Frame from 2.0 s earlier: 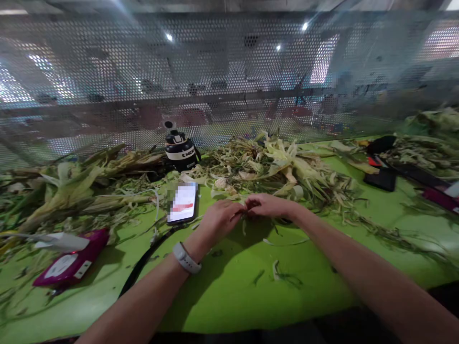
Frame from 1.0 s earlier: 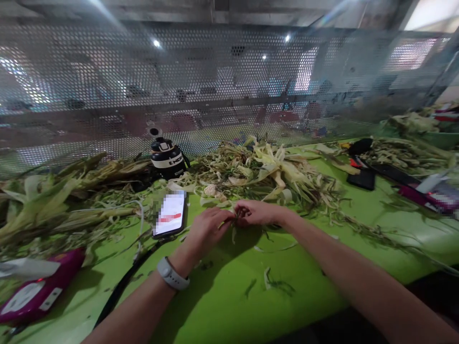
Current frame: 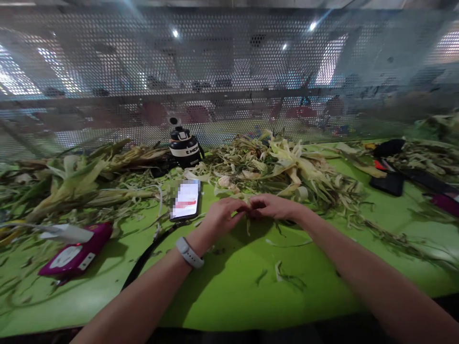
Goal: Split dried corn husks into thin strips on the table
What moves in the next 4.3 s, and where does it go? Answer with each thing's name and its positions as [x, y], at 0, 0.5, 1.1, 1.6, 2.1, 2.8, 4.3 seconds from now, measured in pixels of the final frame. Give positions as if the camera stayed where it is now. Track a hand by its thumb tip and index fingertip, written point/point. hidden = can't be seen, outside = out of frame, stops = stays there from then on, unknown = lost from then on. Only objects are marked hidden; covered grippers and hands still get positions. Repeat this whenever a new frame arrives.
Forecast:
small pale corn husk piece: [248, 217] [248, 207] [245, 201] [244, 203] [242, 202] [246, 205] [243, 209]
left hand: [245, 213]/[249, 211] [237, 207]/[242, 207] [239, 196]/[238, 198] [241, 207]/[239, 206] [234, 194]/[234, 197] [236, 194]/[234, 197] [239, 209]/[244, 212]
right hand: [250, 217]/[253, 216] [261, 213]/[263, 213] [249, 200]/[256, 201] [248, 201]/[254, 201] [247, 200]/[253, 201] [249, 203]/[253, 204] [245, 209]/[249, 209]

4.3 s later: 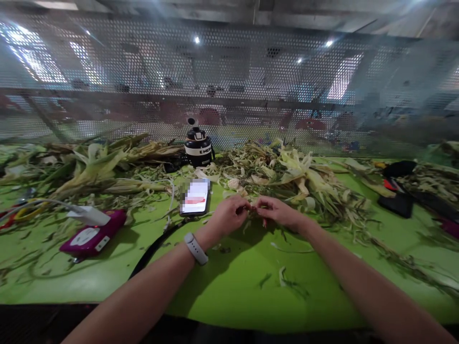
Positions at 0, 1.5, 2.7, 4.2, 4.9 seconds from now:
small pale corn husk piece: [251, 212] [252, 208] [254, 206] [257, 207] [262, 211]
left hand: [247, 211]/[252, 214] [254, 205]/[250, 212] [256, 211]/[250, 215] [254, 204]/[245, 207] [260, 221]/[256, 210]
right hand: [253, 212]/[256, 213] [253, 203]/[255, 207] [256, 209]/[258, 209] [267, 189]/[274, 196] [281, 177]/[281, 186]

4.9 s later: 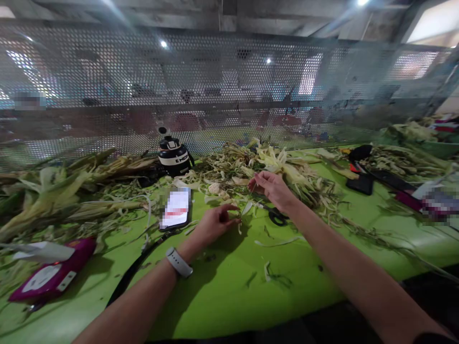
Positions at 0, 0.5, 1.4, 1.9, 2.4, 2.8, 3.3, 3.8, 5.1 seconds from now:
small pale corn husk piece: [244, 211] [241, 212] [240, 212] [240, 213] [240, 213] [238, 214] [235, 217] [234, 218] [228, 206]
black-handled scissors: [274, 215] [274, 215] [279, 220] [262, 223] [257, 222] [258, 223] [260, 223] [262, 224] [261, 216]
left hand: [242, 221]/[239, 211] [240, 213]/[236, 217] [238, 209]/[237, 210] [238, 209]/[236, 210] [237, 209]/[236, 210] [232, 207]/[230, 203] [230, 230]/[228, 229] [233, 224]/[228, 226] [215, 192]/[218, 201]
right hand: [255, 176]/[256, 184] [273, 187]/[276, 189] [287, 226]/[290, 219] [267, 230]/[271, 222] [261, 231]/[266, 222] [262, 232]/[269, 225] [264, 231]/[270, 224] [267, 233]/[274, 222] [263, 221]/[270, 219]

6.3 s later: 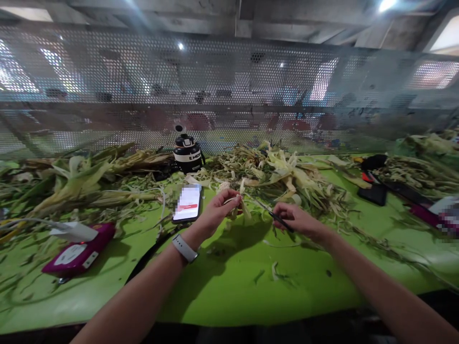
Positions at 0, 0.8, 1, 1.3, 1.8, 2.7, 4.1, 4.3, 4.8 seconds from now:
small pale corn husk piece: [242, 201] [249, 207] [249, 207] [249, 206] [251, 208] [240, 194] [250, 200] [250, 200] [251, 205]
black-handled scissors: [275, 216] [273, 220] [273, 219] [272, 218] [272, 219] [271, 215] [276, 214] [275, 214] [282, 208]
left hand: [243, 199]/[241, 198] [248, 207]/[249, 205] [247, 207]/[248, 207] [247, 207]/[248, 205] [250, 208]/[251, 207] [233, 191]/[230, 189] [244, 201]/[242, 195] [244, 200]/[242, 195] [242, 201]/[238, 198]
right hand: [271, 226]/[275, 219] [268, 231]/[273, 223] [268, 230]/[275, 224] [267, 228]/[275, 223] [266, 230]/[275, 223] [271, 222]/[277, 226] [270, 221]/[280, 220] [270, 222]/[281, 219] [275, 210]/[284, 213]

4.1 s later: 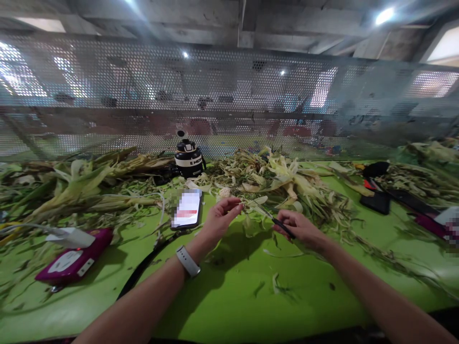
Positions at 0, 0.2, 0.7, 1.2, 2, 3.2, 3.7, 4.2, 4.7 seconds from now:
black-handled scissors: [276, 222] [276, 222] [283, 216] [272, 232] [273, 231] [271, 234] [271, 235] [270, 236] [264, 240]
left hand: [244, 208]/[242, 202] [244, 208]/[242, 202] [242, 208]/[238, 205] [237, 202]/[234, 200] [242, 204]/[241, 211] [241, 202]/[239, 206] [241, 203]/[240, 207] [241, 203]/[239, 207] [237, 202]/[237, 206]
right hand: [270, 230]/[281, 228] [270, 231]/[281, 227] [276, 219]/[285, 221] [268, 244]/[279, 237] [270, 243]/[278, 237] [269, 244]/[275, 239] [269, 245]/[276, 238] [269, 248]/[276, 240] [269, 251]/[266, 236]

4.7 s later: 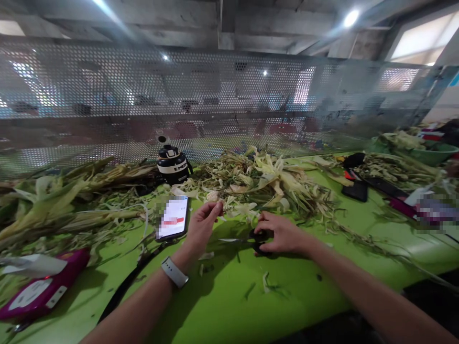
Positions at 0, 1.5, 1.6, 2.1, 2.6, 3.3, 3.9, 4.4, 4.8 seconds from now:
small pale corn husk piece: [235, 209] [239, 211] [238, 211] [239, 210] [244, 212] [245, 213] [241, 212] [230, 236] hidden
black-handled scissors: [254, 240] [245, 252] stops
left hand: [223, 205]/[224, 209] [227, 207]/[226, 212] [227, 207]/[227, 212] [227, 207]/[225, 210] [230, 213]/[233, 211] [233, 216]/[235, 207] [239, 220]/[234, 203] [208, 197]/[210, 195] [195, 194]/[197, 190]
right hand: [259, 251]/[255, 236] [256, 247]/[257, 240] [254, 236]/[255, 226] [278, 197]/[274, 191] [257, 221]/[251, 217] [250, 224]/[248, 224] [244, 221]/[246, 226] [239, 241]/[243, 244] [219, 196]/[218, 197]

